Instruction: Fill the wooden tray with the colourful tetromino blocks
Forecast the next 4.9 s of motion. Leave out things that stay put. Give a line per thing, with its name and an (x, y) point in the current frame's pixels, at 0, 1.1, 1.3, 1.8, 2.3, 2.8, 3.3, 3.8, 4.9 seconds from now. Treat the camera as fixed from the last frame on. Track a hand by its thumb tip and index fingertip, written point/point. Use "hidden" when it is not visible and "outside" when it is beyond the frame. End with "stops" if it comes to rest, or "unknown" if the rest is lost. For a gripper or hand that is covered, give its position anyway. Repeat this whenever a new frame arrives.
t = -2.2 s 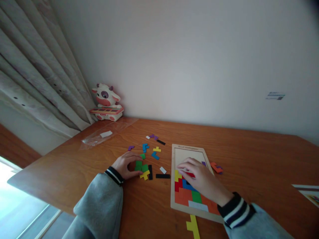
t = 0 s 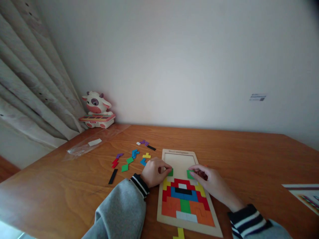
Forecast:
green square block: (170, 173) (172, 177) stops
green square block: (190, 174) (192, 176) (192, 177) (193, 177) (193, 180) stops
left hand: (171, 170)/(171, 170) (173, 176)/(174, 174) (173, 176)/(174, 174) (173, 176)/(173, 175) (173, 176)/(174, 174) (174, 178)/(173, 176) (172, 170)/(172, 169) (167, 170)/(170, 167) (166, 170)/(171, 167)
right hand: (190, 173)/(188, 172) (193, 174)/(190, 173) (194, 174)/(190, 173) (195, 175)/(191, 173) (192, 179)/(190, 178) (191, 178)/(190, 178) (200, 165)/(197, 165) (197, 170)/(195, 167) (197, 168)/(195, 170)

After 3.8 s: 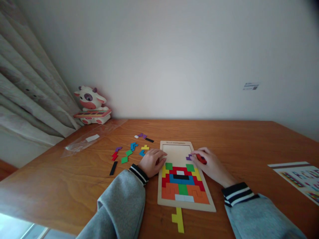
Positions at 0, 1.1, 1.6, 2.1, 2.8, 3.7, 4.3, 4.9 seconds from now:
small purple L block: (189, 157) (191, 160) (185, 159) (176, 162) stops
left hand: (165, 159)/(168, 156) (164, 159)/(169, 156) (164, 160)/(169, 156) (165, 161)/(169, 157) (169, 163)/(171, 160) (171, 166)/(173, 165) stops
right hand: (193, 157)/(191, 155) (193, 155)/(192, 157) (185, 157)/(188, 154) (176, 161)/(179, 155) (197, 151)/(197, 151) (208, 163)/(205, 156) (205, 164)/(207, 162) (208, 162)/(207, 157)

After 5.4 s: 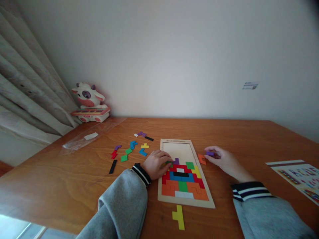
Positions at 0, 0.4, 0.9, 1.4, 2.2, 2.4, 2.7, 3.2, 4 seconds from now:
small purple L block: (210, 153) (202, 148) (185, 154) (181, 158) (180, 161) stops
left hand: (171, 164)/(174, 163) (171, 164)/(174, 162) (171, 164)/(174, 161) (171, 165)/(174, 161) (171, 165)/(175, 163) (170, 164)/(175, 162) (170, 164)/(175, 163) (170, 164)/(175, 162) outside/(188, 217)
right hand: (205, 155)/(205, 151) (200, 150)/(202, 145) (185, 157)/(184, 153) (183, 158)/(179, 156) (183, 159)/(180, 159) (183, 158)/(179, 158) (182, 160)/(177, 159) (212, 158)/(209, 156) (207, 149)/(207, 150)

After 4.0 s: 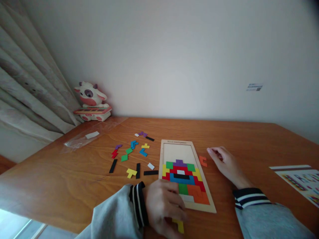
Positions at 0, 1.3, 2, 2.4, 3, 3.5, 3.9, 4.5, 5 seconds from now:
long yellow block with a side stub: (179, 224) (179, 162) (199, 152) (195, 158) (195, 160) stops
yellow T-shaped block: (145, 146) (145, 146) (145, 147) (146, 147) (154, 149) (166, 158) (166, 160) stops
left hand: outside/(187, 220) (176, 160)/(178, 158) (153, 149)/(154, 143) (150, 147)/(151, 147) (157, 151)/(159, 146) (167, 157)/(172, 158) (167, 157)/(172, 157) (165, 158)/(171, 157) (164, 159)/(171, 158)
right hand: (209, 151)/(208, 152) (180, 167)/(180, 166) (200, 152)/(202, 148) (195, 157)/(194, 154) (195, 158)/(193, 157) stops

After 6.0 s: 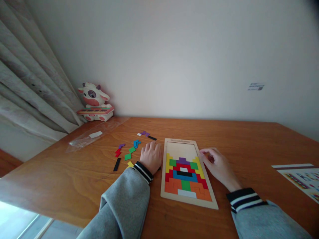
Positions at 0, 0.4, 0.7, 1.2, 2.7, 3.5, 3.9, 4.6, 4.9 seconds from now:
green notched block: (128, 157) (130, 155) (132, 154) (136, 153) (181, 164) (189, 156) (189, 159) stops
green notched block: (132, 150) (132, 150) (132, 150) (132, 150) (132, 150) hidden hidden (143, 153) (154, 152)
left hand: (159, 151)/(160, 146) (144, 154)/(142, 151) (142, 153)/(146, 151) (140, 153)/(143, 150) (180, 167)/(181, 159) (148, 152)/(152, 150) (149, 152)/(152, 151) (149, 152)/(150, 148) (164, 151)/(162, 146)
right hand: (202, 154)/(200, 153) (202, 154)/(200, 153) (202, 154)/(201, 153) (203, 153)/(201, 151) (184, 165)/(180, 162) (191, 157)/(188, 153) (192, 158)/(188, 156) (194, 156)/(192, 155) (193, 155)/(191, 154)

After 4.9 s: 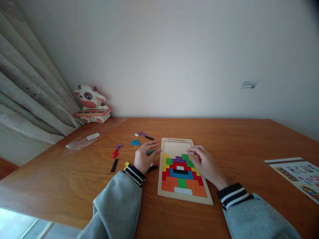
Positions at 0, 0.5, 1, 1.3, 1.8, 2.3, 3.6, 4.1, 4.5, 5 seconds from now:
green notched block: (151, 152) (172, 160) (174, 147) (171, 153) (172, 153) (172, 156) stops
purple zigzag block: (143, 133) (143, 133) (143, 133) (143, 133) (143, 133) (143, 133) (143, 133) (143, 133) (143, 136) (143, 147)
black bar block: (150, 138) (150, 138) (150, 138) (150, 138) (150, 138) (150, 138) (150, 138) (150, 138) (150, 140) (152, 149)
left hand: (160, 150)/(159, 146) (183, 160)/(181, 159) (164, 154)/(168, 151) (164, 156)/(169, 153) (165, 156)/(169, 155) (164, 156)/(170, 154) (154, 152)/(153, 145) (151, 147)/(145, 135) (153, 143)/(149, 136) (151, 158)/(153, 147)
right hand: (189, 154)/(186, 152) (177, 163)/(176, 165) (176, 145)/(174, 145) (173, 151)/(170, 151) (172, 153)/(170, 152) (175, 149)/(172, 151) (204, 144)/(202, 144) (200, 147)/(199, 148) stops

